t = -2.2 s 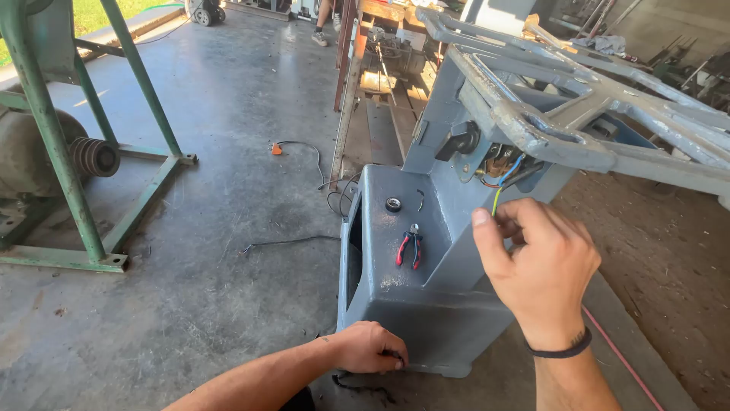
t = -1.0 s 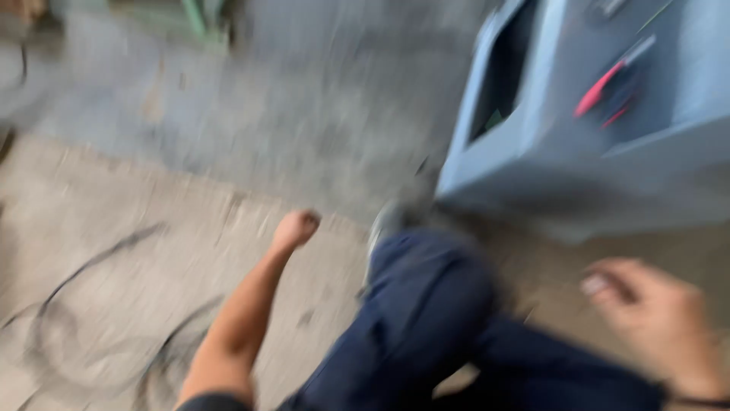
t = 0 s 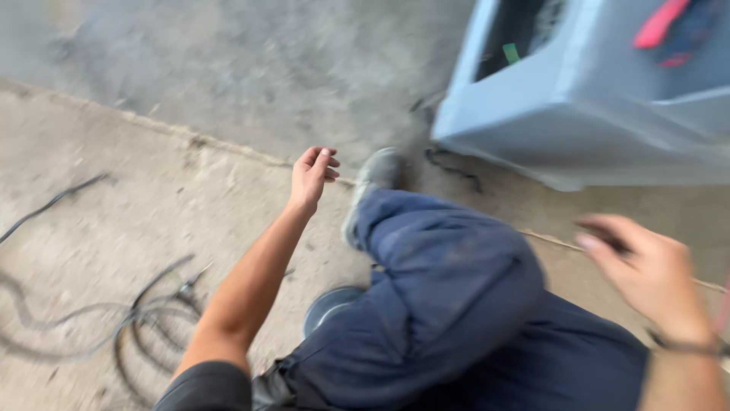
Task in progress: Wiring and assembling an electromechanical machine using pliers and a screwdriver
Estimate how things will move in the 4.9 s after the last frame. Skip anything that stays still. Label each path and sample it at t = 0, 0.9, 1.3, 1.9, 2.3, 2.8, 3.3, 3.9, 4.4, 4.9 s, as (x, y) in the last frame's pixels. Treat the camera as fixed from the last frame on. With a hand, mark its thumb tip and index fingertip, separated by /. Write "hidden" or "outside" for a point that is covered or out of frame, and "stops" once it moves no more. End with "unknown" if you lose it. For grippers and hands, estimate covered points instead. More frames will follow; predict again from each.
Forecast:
red and blue cutting pliers: (675, 25) outside (672, 90) outside outside hidden outside outside hidden hidden
left hand: (327, 156)/(335, 158) (543, 321)/(544, 322) (665, 364)/(630, 359) unknown
right hand: (584, 243)/(579, 228) (638, 14)/outside (713, 102)/(692, 72) outside outside unknown

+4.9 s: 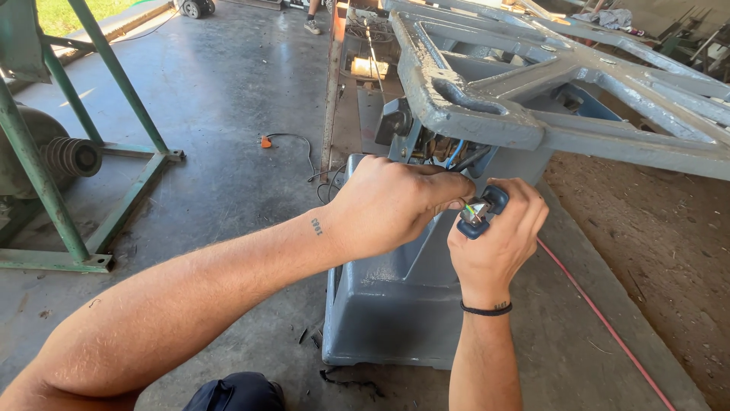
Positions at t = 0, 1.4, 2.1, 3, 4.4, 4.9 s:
red and blue cutting pliers: (481, 212) (477, 209) (474, 210) (460, 224) (387, 283) (374, 253)
green-yellow ground wire: (469, 208) (471, 202) (463, 204) (458, 207) (452, 197) (452, 197)
left hand: (460, 200)/(474, 193) (460, 198)/(465, 195) (460, 199)/(457, 200) (466, 228)/(463, 199) (372, 396)/(363, 394) unknown
right hand: (486, 212)/(498, 182) (472, 216)/(487, 181) (481, 213)/(487, 182) (431, 219)/(445, 218) (376, 300)/(395, 292) (372, 264)/(380, 252)

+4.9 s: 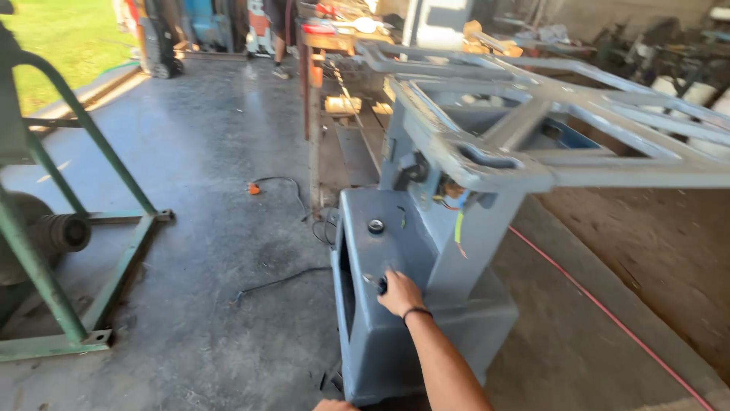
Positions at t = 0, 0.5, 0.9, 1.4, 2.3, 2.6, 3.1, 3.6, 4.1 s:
green-yellow ground wire: (459, 227) (459, 227) (459, 227) (459, 227) (459, 227) (459, 227) (459, 227) (442, 226) (449, 214)
small metal screw: hidden hidden hidden hidden hidden hidden hidden (438, 244) (454, 237)
right hand: (379, 296)/(385, 283) (386, 301)/(377, 286) (409, 384)/(402, 376) (422, 410)/(417, 397) (421, 401)/(418, 389) (428, 394)/(423, 380) (390, 324)/(380, 310) (459, 251)/(465, 236) (448, 234)/(461, 238)

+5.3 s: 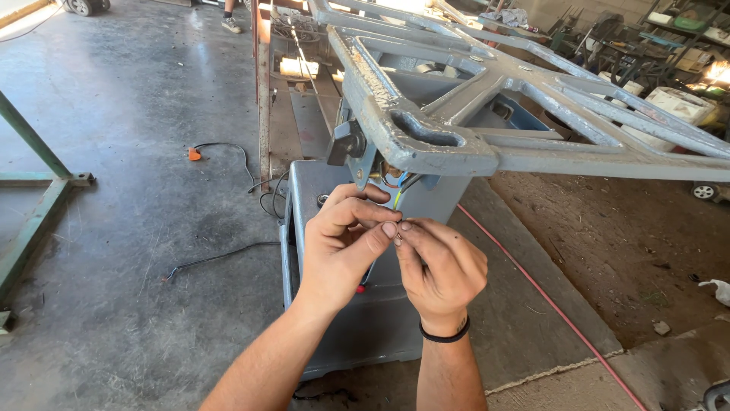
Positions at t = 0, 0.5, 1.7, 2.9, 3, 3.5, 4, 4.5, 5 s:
green-yellow ground wire: (398, 201) (399, 200) (404, 197) (398, 200) (398, 199) (404, 196) (418, 194) stops
left hand: (392, 223)/(397, 214) (394, 225)/(398, 216) (396, 228)/(401, 212) (384, 222)/(390, 221) (385, 223)/(391, 223) (388, 222)/(390, 215) (373, 210)/(376, 197) (362, 207)/(370, 198) (364, 210)/(375, 199)
right hand: (403, 224)/(404, 229) (398, 223)/(405, 226) (409, 223)/(409, 222) (393, 225)/(395, 221) (394, 224)/(394, 220) (399, 219)/(397, 216) (397, 207)/(397, 210) (389, 205)/(388, 217) (401, 211)/(396, 209)

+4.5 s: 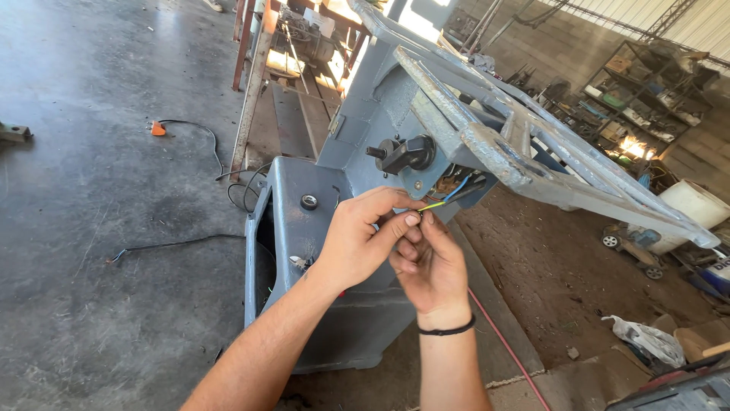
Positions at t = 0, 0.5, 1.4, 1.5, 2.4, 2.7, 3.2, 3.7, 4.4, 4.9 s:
right hand: (424, 213)/(419, 224) (434, 220)/(427, 218) (418, 226)/(421, 217) (419, 226)/(420, 217) (434, 210)/(427, 206) (437, 214)/(432, 218) (440, 217)/(438, 216) (433, 230)/(438, 222) (429, 218)/(426, 209) (426, 217)/(428, 218)

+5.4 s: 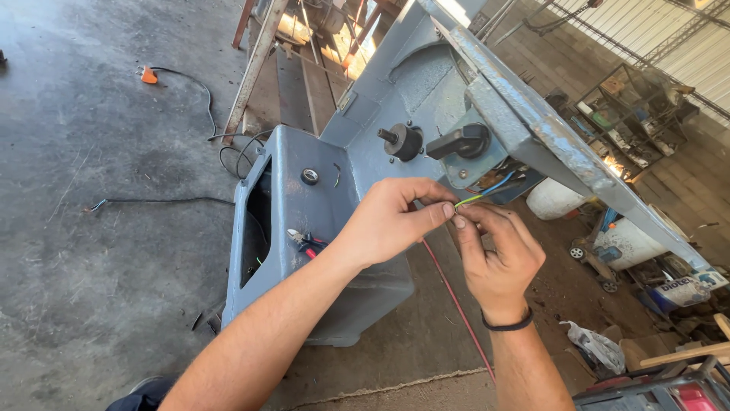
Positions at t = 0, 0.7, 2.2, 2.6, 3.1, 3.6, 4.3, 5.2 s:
green-yellow ground wire: (468, 201) (467, 201) (453, 201) (458, 201) (457, 202) hidden hidden (455, 209)

